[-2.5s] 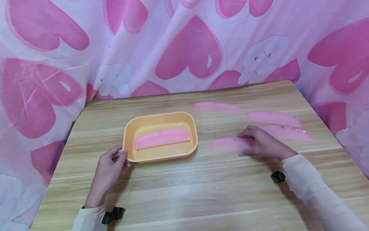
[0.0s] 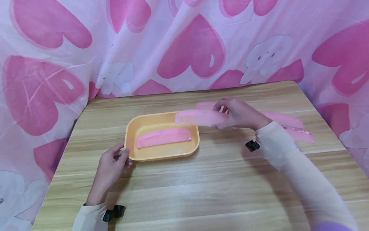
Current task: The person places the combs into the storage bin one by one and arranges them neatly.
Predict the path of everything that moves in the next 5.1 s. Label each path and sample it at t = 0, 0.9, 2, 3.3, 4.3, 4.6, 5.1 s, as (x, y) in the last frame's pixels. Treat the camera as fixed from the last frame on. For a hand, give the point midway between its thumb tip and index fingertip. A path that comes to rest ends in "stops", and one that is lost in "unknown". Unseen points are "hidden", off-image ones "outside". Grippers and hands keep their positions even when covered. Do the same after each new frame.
pink plastic comb: (202, 117) (165, 126) (163, 136) stops
pink comb with flower print: (295, 135) (295, 135) (295, 135) (295, 135) (295, 135) (295, 135) (286, 133)
right hand: (216, 120) (177, 128) (173, 137) (180, 126) (241, 117) (261, 121) (283, 132)

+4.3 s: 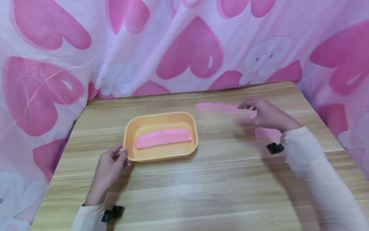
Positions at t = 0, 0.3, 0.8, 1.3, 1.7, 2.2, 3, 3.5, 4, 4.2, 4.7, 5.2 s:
pink comb with flower print: (276, 134) (276, 134) (283, 133) (283, 134) (282, 134) (276, 133) (257, 133) (247, 132) (237, 132) (235, 132) (230, 125) (218, 120)
right hand: (239, 117) (259, 122) (281, 132) (288, 136) (288, 136) (281, 136) (263, 135) (254, 133) (246, 135) (245, 134) (241, 127) (230, 122)

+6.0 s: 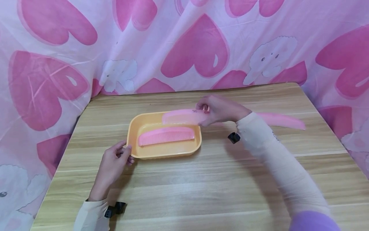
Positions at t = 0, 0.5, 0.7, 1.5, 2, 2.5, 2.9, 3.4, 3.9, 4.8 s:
pink comb with flower print: (189, 117) (170, 122) (165, 125) (166, 134) stops
right hand: (199, 119) (181, 124) (176, 127) (176, 135) (173, 133) (195, 116) (222, 109) (252, 111) (277, 117) (284, 122)

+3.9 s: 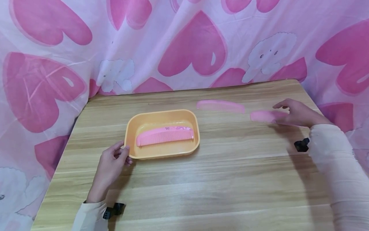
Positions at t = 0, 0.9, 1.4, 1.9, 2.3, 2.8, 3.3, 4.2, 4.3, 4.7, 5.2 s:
pink plastic comb: (276, 117) (275, 117) (275, 117) (273, 119) (264, 120) (261, 120) (253, 122) (236, 117) (232, 116) (217, 113) (196, 114)
right hand: (276, 115) (284, 120) (283, 119) (279, 121) (270, 121) (272, 122) (264, 126) (250, 120) (247, 119) (233, 116) (212, 116)

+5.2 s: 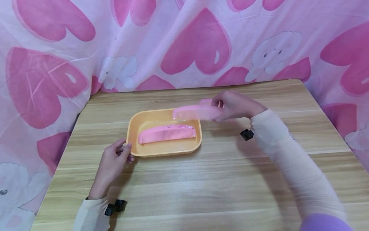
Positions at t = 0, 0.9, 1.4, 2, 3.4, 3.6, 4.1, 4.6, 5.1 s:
pink plastic comb: (199, 113) (165, 123) (164, 130) (166, 132) stops
pink plastic comb: (208, 102) (208, 102) (208, 102) (208, 102) (208, 102) (208, 102) (208, 102) (223, 104) (222, 104)
right hand: (215, 115) (182, 125) (177, 130) (176, 133) (191, 115) (201, 110) (219, 106) (231, 105) (230, 105)

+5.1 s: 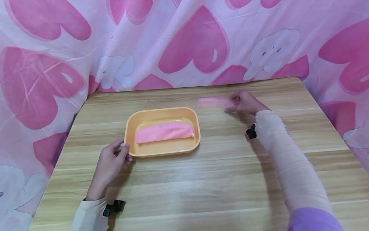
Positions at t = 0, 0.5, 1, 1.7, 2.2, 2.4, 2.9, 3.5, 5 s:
pink plastic comb: (221, 103) (219, 102) (219, 105) (219, 105) (218, 104) (217, 102) (207, 101) (184, 105) (162, 130)
right hand: (229, 104) (227, 105) (228, 107) (228, 110) (228, 108) (227, 107) (219, 106) (199, 109) (172, 131)

